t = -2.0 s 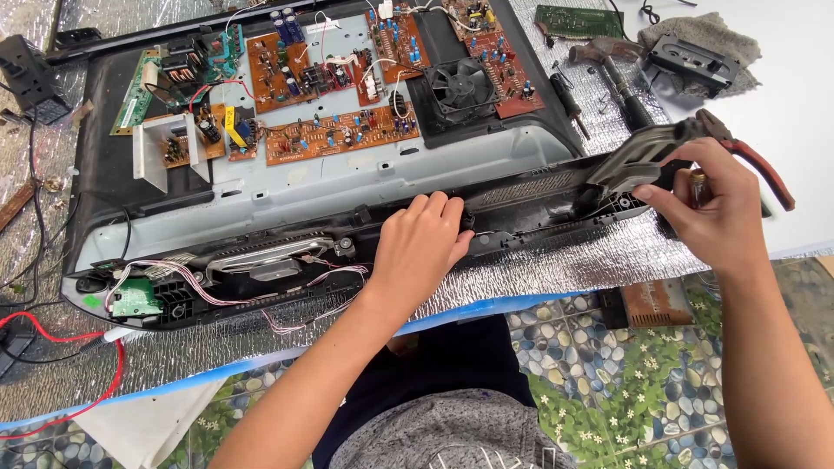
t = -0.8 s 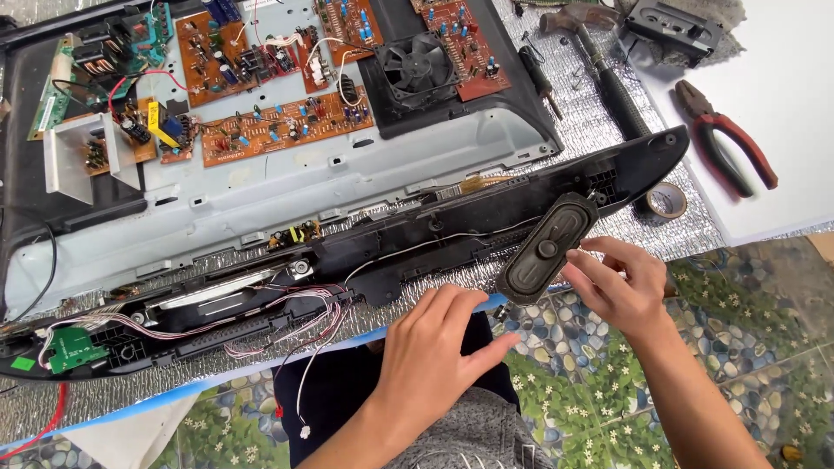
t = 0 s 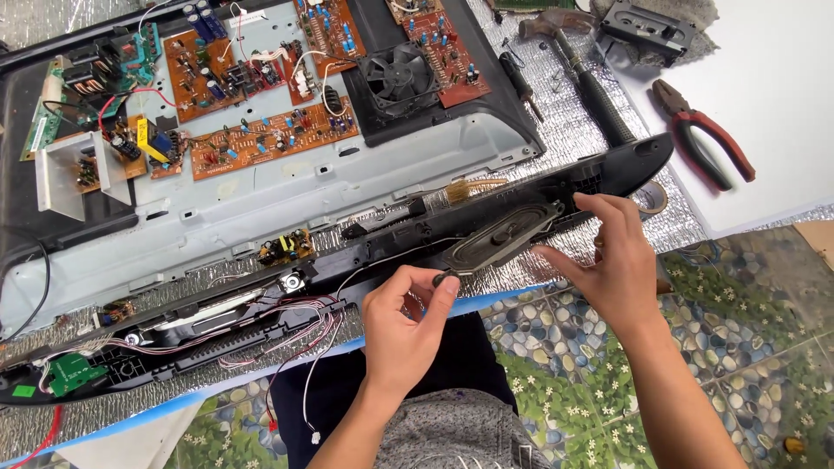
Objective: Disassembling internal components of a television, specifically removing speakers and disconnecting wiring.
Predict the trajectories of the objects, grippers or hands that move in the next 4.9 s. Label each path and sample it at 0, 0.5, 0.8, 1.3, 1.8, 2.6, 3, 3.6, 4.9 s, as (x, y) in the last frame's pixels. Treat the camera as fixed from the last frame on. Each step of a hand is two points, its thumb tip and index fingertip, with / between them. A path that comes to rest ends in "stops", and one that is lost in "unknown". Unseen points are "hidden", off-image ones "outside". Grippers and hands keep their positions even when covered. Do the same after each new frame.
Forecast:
oval TV speaker: (502, 236) (489, 237) (498, 236) (487, 215) (494, 208) (547, 163) hidden hidden hidden
long black plastic speaker housing: (349, 274) (344, 270) (341, 262) (337, 274) (344, 273) (346, 268) (347, 269) (346, 273) (344, 304)
screwdriver with amber handle: (659, 284) (667, 288) (672, 289) (663, 281) (651, 269) (632, 248) (637, 249) hidden hidden
left hand: (455, 285)/(450, 287) (438, 274)/(431, 280) (435, 258)/(435, 271) (431, 233)/(432, 247) (475, 233)/(467, 241) (584, 175)/(560, 168) (584, 148)/(553, 141) (611, 163)/(574, 183) (426, 289)/(418, 274)
right hand: (538, 250)/(580, 196) (540, 242)/(570, 219) (563, 233)/(570, 222) (565, 236)/(565, 229) (564, 236)/(565, 228) (590, 227)/(609, 206) (589, 223)/(629, 207) (610, 199)/(604, 197) unknown

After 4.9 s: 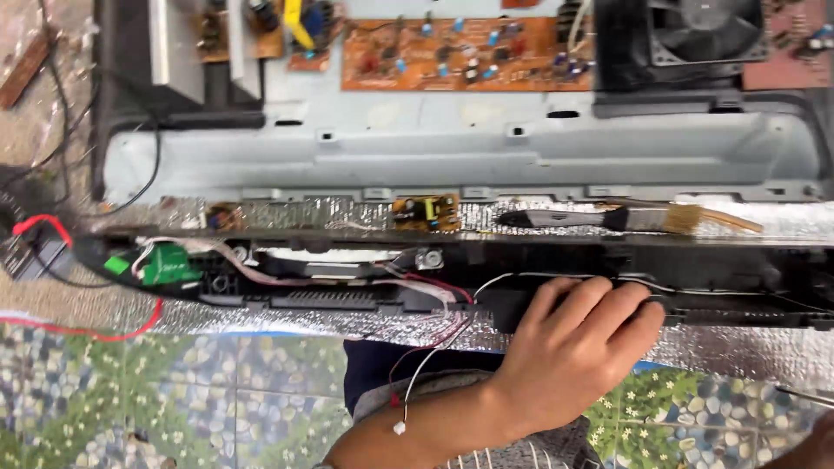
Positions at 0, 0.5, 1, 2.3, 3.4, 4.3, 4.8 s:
oval TV speaker: hidden (757, 300) (683, 299) (746, 358) stops
long black plastic speaker housing: (495, 280) (470, 298) (475, 307) (487, 290) (487, 283) (485, 288) (485, 300)
white and black speaker wire with plug: (472, 302) (472, 302) (472, 302) (441, 362) (492, 400) outside (459, 379)
left hand: (638, 320)/(645, 303) (512, 454)/(519, 434) (467, 316)/(437, 325) (421, 441)/(420, 443) outside outside (440, 370)/(438, 362)

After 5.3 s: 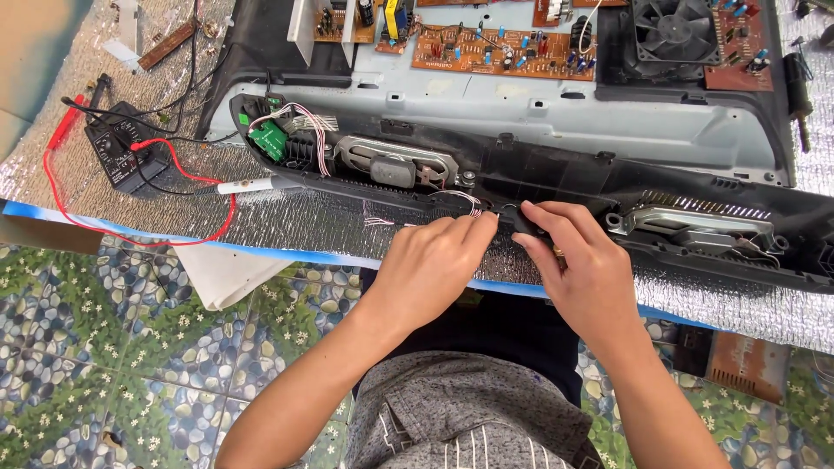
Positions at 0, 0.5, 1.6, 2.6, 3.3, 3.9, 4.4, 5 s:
oval TV speaker: (698, 231) (698, 231) (698, 231) (698, 231) (698, 231) (698, 231) (698, 231) (674, 245)
long black plastic speaker housing: (511, 193) (515, 193) (507, 205) (516, 216) (515, 205) (505, 207) (504, 184) (518, 197)
white and black speaker wire with plug: (500, 212) (516, 227) (519, 284) (529, 267) (573, 209) (521, 167) (489, 177) (490, 185)
left hand: (471, 226)/(485, 222) (485, 228)/(495, 238) (469, 268)/(487, 252) (493, 197)/(477, 210) (502, 195)/(480, 211) (502, 207)/(494, 190) (480, 189)/(481, 183) (478, 210)/(480, 197)
right hand: (519, 233)/(523, 209) (520, 234)/(523, 209) (491, 289)/(497, 251) (582, 303)/(590, 330) (637, 231)/(626, 300) (536, 174)/(552, 227) (547, 246)/(545, 169) (676, 274)/(686, 257)

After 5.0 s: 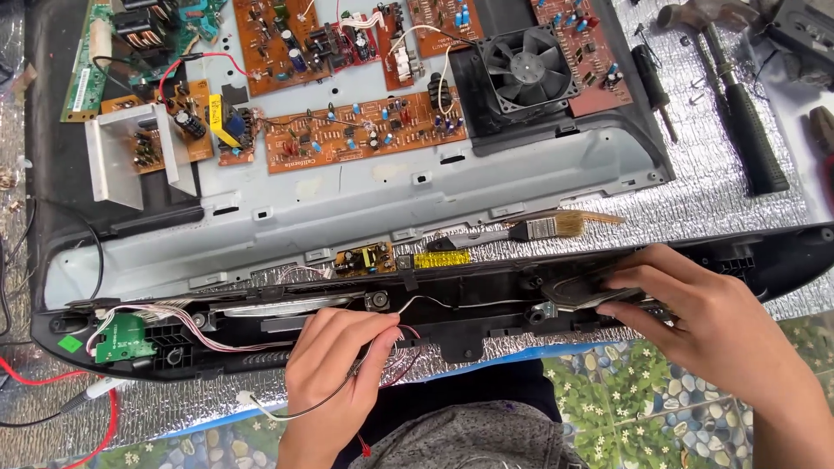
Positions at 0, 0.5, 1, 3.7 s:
oval TV speaker: (602, 289) (708, 290) outside (711, 306)
long black plastic speaker housing: (437, 306) (437, 313) (439, 319) (446, 329)
white and black speaker wire with plug: (401, 313) (416, 316) (434, 320) (424, 383)
screwdriver with amber handle: hidden (795, 303) (812, 353) hidden
left hand: (398, 335)/(395, 323) (410, 348)/(401, 329) (432, 367)/(407, 332) (436, 351)/(446, 324)
right hand: (611, 315)/(616, 294) (732, 302)/(728, 278) outside (734, 324)/(737, 312)

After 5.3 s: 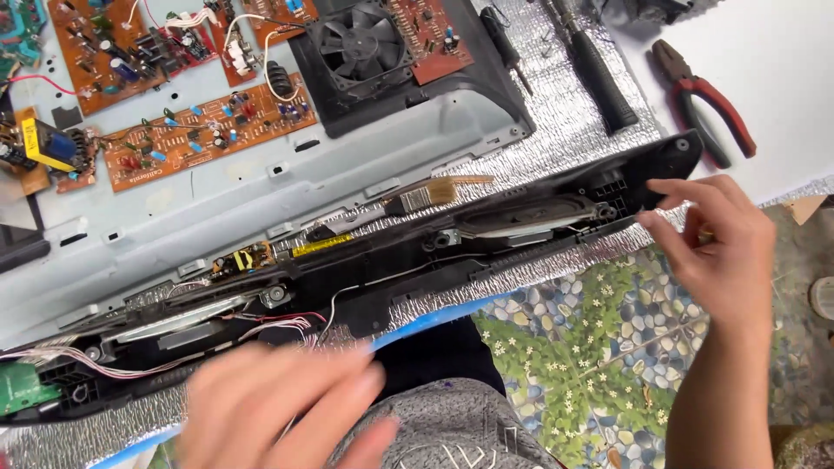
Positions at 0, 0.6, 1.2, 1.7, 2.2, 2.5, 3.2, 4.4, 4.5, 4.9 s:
oval TV speaker: (524, 220) (591, 205) (551, 204) (606, 208) (634, 198) (642, 199) (623, 204) (547, 225) (544, 231) (542, 237)
long black plastic speaker housing: (341, 289) (381, 283) (370, 291) (356, 285) (368, 291) (378, 284) (368, 284) (355, 294) (354, 294) (346, 299)
screwdriver with amber handle: (705, 236) (706, 235) (707, 234) (707, 247) (707, 259) (708, 257) (682, 249) hidden hidden hidden
left hand: (424, 387)/(409, 345) (561, 216)/(553, 216) (506, 212)/(508, 218) (557, 222)/(548, 247) (611, 200)/(572, 220) (612, 208)/(573, 224) (591, 222)/(555, 234) (540, 288)/(534, 296) (517, 296)/(509, 295) (468, 301)/(471, 300)
right hand: (641, 217)/(655, 187) (609, 212)/(625, 188) (629, 224)/(651, 186) (602, 226)/(606, 217) (602, 230)/(599, 227) (600, 230)/(597, 228) (620, 228)/(652, 200) (612, 257)/(596, 228) (616, 259)/(589, 228) (624, 264)/(587, 240)

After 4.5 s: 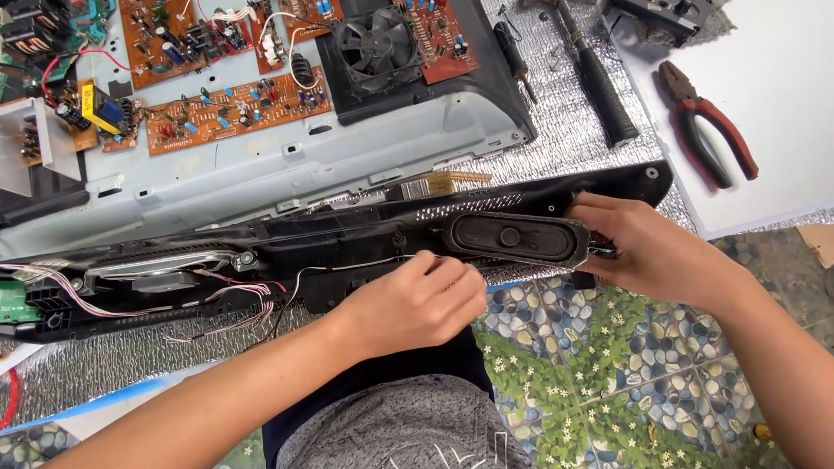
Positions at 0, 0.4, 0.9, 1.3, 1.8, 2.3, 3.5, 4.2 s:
oval TV speaker: (516, 238) (519, 247) (523, 257) (532, 254) (622, 232) (629, 221) (697, 149) (618, 223)
long black plastic speaker housing: (319, 258) (321, 269) (316, 267) (316, 270) (310, 270) (312, 268) (315, 274) (307, 275)
white and black speaker wire with plug: (298, 279) (298, 279) (298, 279) (298, 279) (287, 297) (289, 302) (399, 255) (336, 152)
left hand: (474, 287)/(465, 285) (434, 291)/(435, 290) (441, 283)/(442, 277) (438, 277)/(441, 284) (435, 276)/(437, 281) (445, 277)/(441, 276) (439, 283)/(437, 287) (445, 281)/(447, 256)
right hand: (583, 271)/(558, 239) (595, 279)/(560, 252) (599, 282)/(566, 266) (614, 282)/(577, 266) (668, 275)/(649, 246) (673, 244)/(660, 241) (740, 213)/(720, 245) (641, 256)/(630, 238)

